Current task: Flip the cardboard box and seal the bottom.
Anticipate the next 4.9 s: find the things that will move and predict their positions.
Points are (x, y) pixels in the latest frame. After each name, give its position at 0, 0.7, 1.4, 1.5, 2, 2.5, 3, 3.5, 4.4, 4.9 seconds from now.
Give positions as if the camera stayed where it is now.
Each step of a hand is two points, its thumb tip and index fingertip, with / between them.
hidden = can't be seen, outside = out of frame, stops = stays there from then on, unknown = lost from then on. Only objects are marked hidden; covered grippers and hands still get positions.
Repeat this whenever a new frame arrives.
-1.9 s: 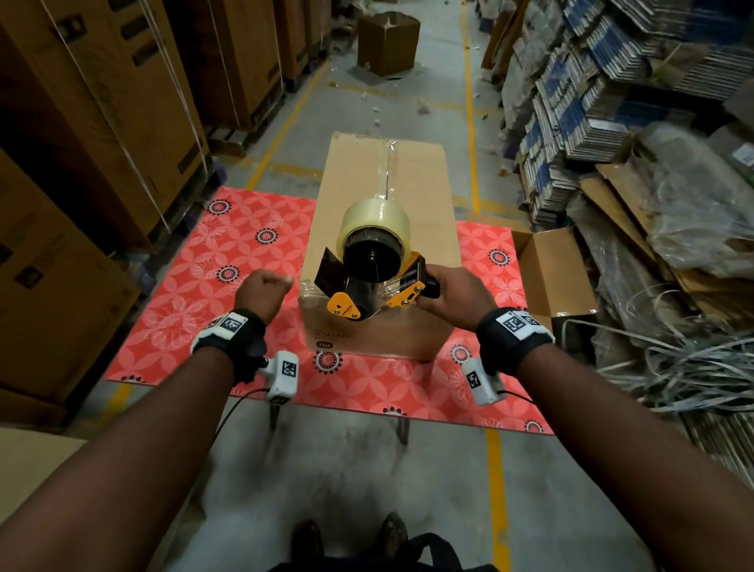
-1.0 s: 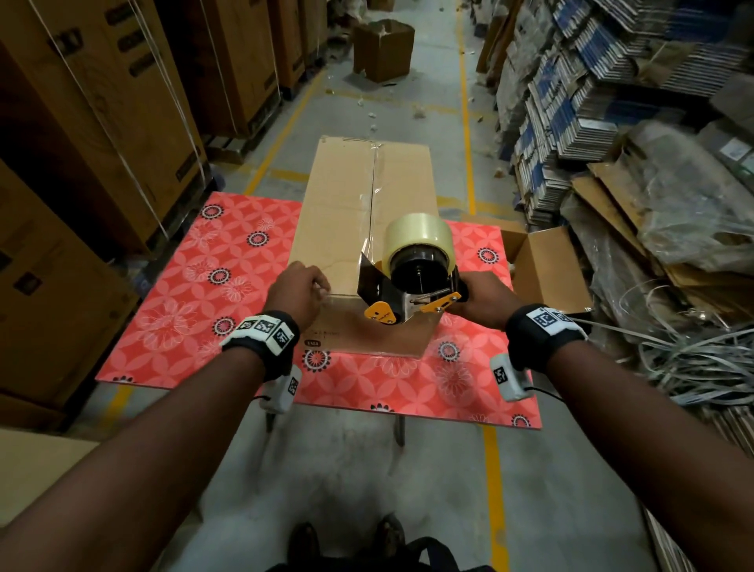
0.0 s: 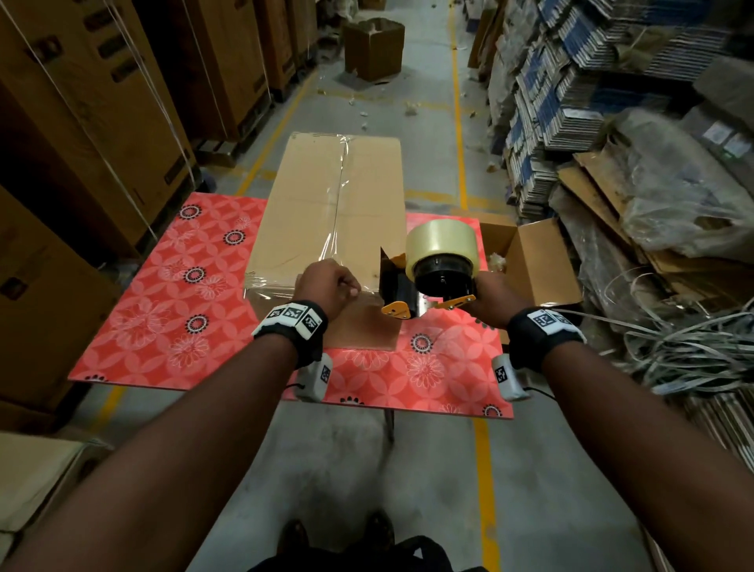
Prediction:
orange and black tape dispenser: (436, 274) (457, 285) (470, 289) (472, 293) (445, 307) (467, 296) (463, 305) stops
left hand: (351, 295)/(357, 296) (363, 292)/(369, 291) (392, 295)/(395, 286) (392, 296)/(394, 287) (394, 297)/(394, 291) (390, 297)/(391, 292) (392, 297)/(391, 292) (388, 298)/(392, 289) (366, 300)/(375, 283) (299, 305)/(309, 281)
right hand: (456, 304)/(459, 302) (481, 315)/(482, 315) (484, 320)/(487, 318) (486, 324)/(489, 320) (477, 334)/(480, 330) (452, 331)/(460, 341) (448, 325)/(457, 336) (400, 297)/(397, 288) (407, 303)/(390, 277) (378, 302)/(379, 291)

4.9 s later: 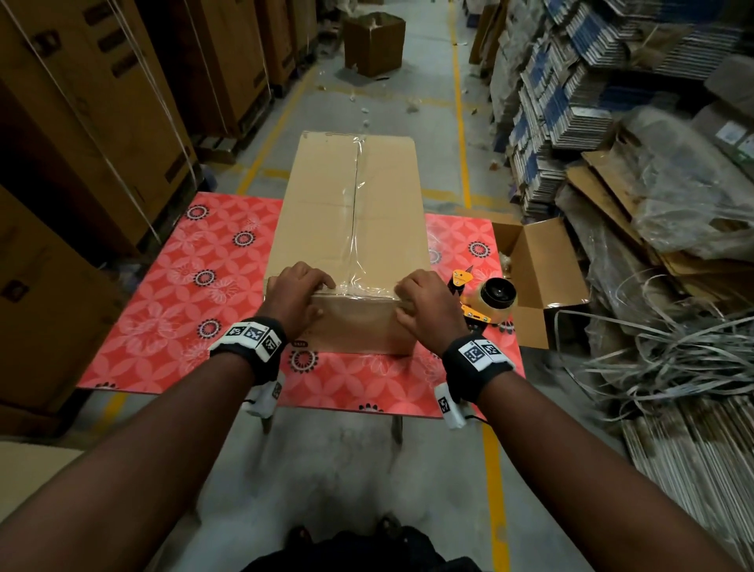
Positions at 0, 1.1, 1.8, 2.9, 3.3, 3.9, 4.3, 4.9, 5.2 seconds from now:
left hand: (321, 312)/(331, 288) (273, 300)/(265, 284) (288, 325)/(253, 297) (284, 322)/(282, 274) (322, 323)/(334, 277) (332, 323)/(345, 279) (292, 325)/(289, 278) (279, 311)/(267, 269) (304, 309)/(281, 255)
right hand: (402, 309)/(403, 297) (346, 307)/(360, 292) (347, 307)/(360, 291) (390, 327)/(406, 282) (395, 334)/(410, 286) (411, 342)/(418, 291) (334, 344)/(325, 289) (323, 334)/(323, 283) (386, 312)/(421, 273)

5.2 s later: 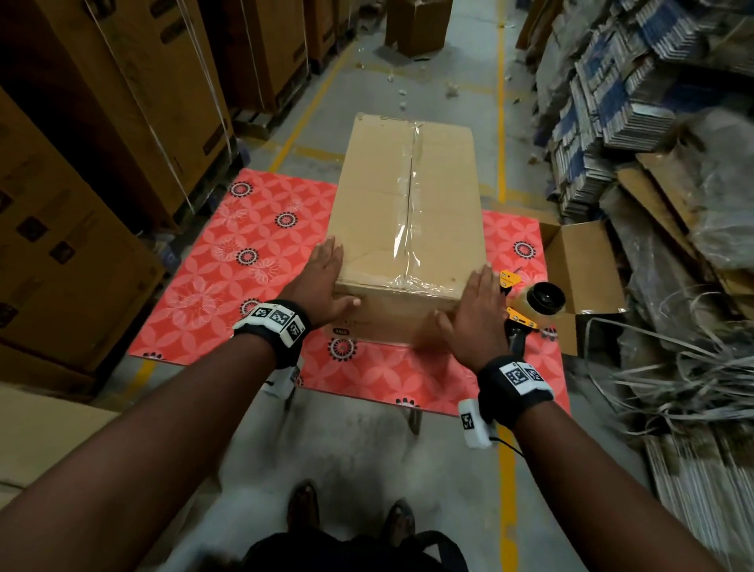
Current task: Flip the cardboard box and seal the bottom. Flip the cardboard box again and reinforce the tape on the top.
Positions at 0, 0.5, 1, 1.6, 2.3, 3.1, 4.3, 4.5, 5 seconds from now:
long taped cardboard box: (408, 221) (385, 227) (362, 240) (353, 223) (356, 211) (362, 222) (398, 227) stops
left hand: (356, 300)/(337, 243) (360, 323)/(336, 275) (329, 305)/(347, 290) (376, 289)/(382, 257) (289, 248)/(289, 215) (320, 308)/(335, 285) (378, 301)/(379, 262) (376, 299)/(376, 263) (366, 299)/(369, 263)
right hand: (438, 310)/(478, 274) (448, 279)/(477, 254) (364, 328)/(382, 283) (448, 308)/(434, 261) (413, 256)/(427, 229) (375, 231)/(385, 231) (447, 319)/(468, 275) (489, 339)/(509, 322) (497, 346)/(515, 350)

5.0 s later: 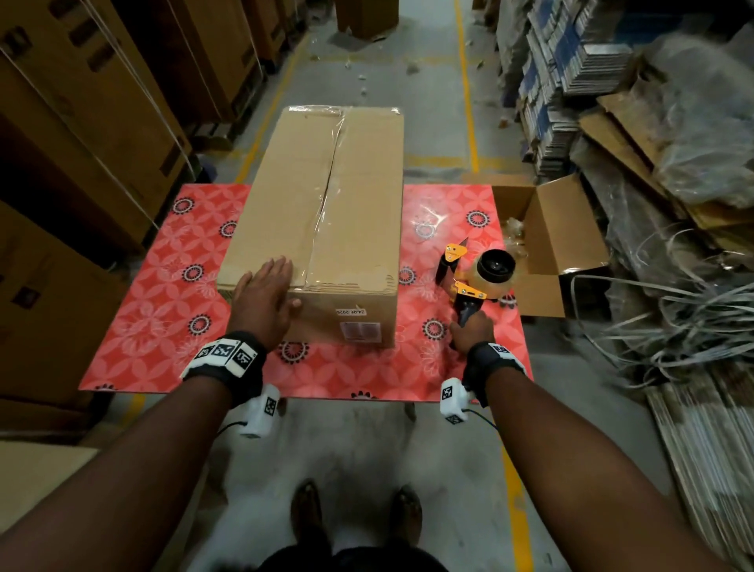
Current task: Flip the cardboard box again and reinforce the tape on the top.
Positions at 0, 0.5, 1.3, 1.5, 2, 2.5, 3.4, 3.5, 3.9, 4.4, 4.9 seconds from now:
orange and black tape dispenser: (476, 281) (478, 272) (325, 228) (282, 244) (266, 238) (278, 236) (254, 241) (252, 239) (252, 248) stops
left hand: (290, 299)/(287, 261) (286, 299)/(288, 261) (248, 252)/(270, 264) (250, 275)/(271, 290) (246, 296)/(257, 299) (230, 303)/(247, 308) (192, 279)/(203, 289) (193, 275)/(202, 285) (219, 291)/(219, 301) (225, 282)/(225, 296) (219, 285)/(224, 274)
right hand: (450, 324)/(471, 324) (452, 289)/(459, 305) (329, 291)/(347, 284) (305, 305)/(315, 296) (288, 302)/(299, 289) (304, 299)/(317, 288) (310, 284)/(316, 265) (305, 281)/(313, 260) (306, 280)/(314, 256) (308, 284)/(316, 258) (311, 296)/(313, 277)

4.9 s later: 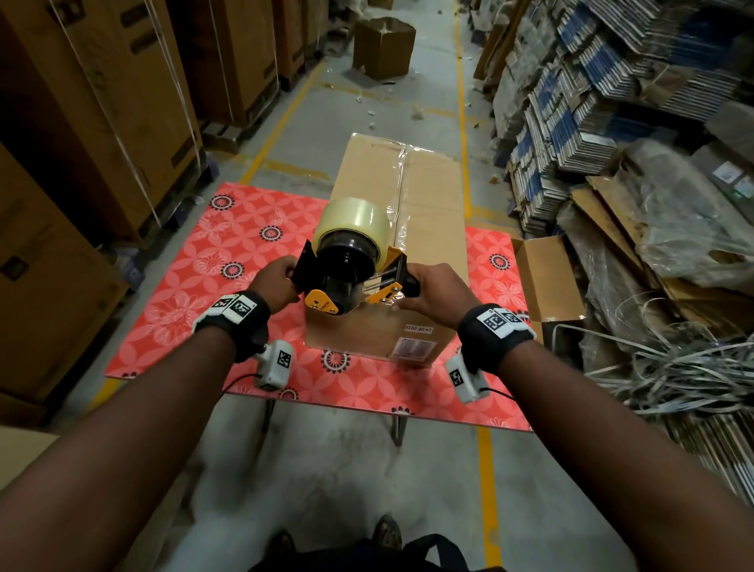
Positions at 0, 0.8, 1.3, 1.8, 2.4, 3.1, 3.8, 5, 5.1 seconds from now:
orange and black tape dispenser: (351, 259) (409, 272) (426, 283) (459, 282) (495, 292) (507, 296) (515, 308) (497, 328) (503, 322)
left hand: (300, 286)/(304, 276) (331, 287)/(335, 288) (351, 293)/(352, 293) (398, 298)/(402, 290) (405, 304)/(408, 295) (440, 314)/(440, 307) (453, 313)/(451, 306) stops
right hand: (396, 309)/(401, 292) (441, 318)/(445, 298) (468, 314)/(473, 304) (492, 319)/(491, 308) (521, 332)/(527, 323) (540, 343)/(542, 334) (540, 353)/(543, 345) (519, 372)/(527, 372) (512, 369)/(520, 371)

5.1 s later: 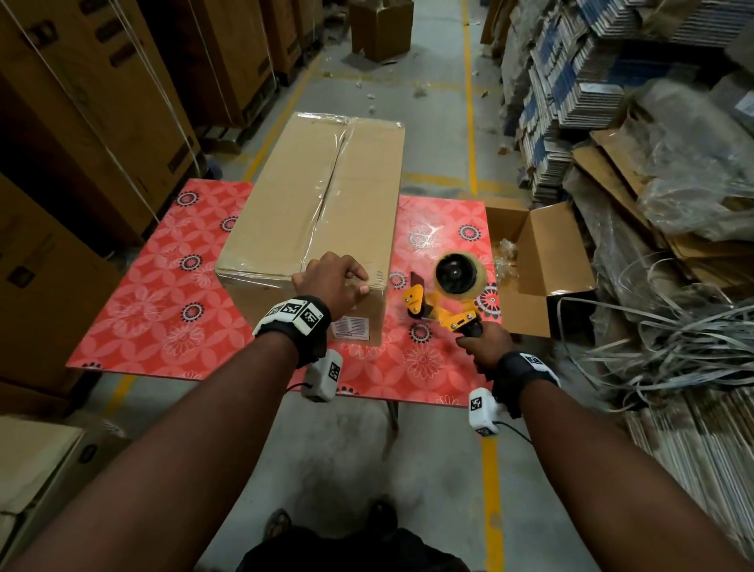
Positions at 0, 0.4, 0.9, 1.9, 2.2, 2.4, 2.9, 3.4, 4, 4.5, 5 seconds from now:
left hand: (366, 286)/(363, 279) (364, 287)/(361, 280) (368, 286)/(365, 280) (325, 280)/(333, 273) (316, 290)/(331, 272) (317, 290)/(332, 272) (329, 290)/(331, 273) (309, 288)/(309, 271) (244, 284)/(249, 272) (216, 280)/(230, 271) (224, 290)/(208, 272)
right hand: (459, 344)/(467, 345) (443, 320)/(446, 339) (405, 271)/(388, 281) (377, 297)/(373, 273) (376, 311)/(373, 275) (387, 300)/(373, 278) (354, 287)/(371, 289) (330, 288)/(348, 280) (309, 293)/(322, 276) (279, 291)/(288, 273) (279, 294)/(288, 274)

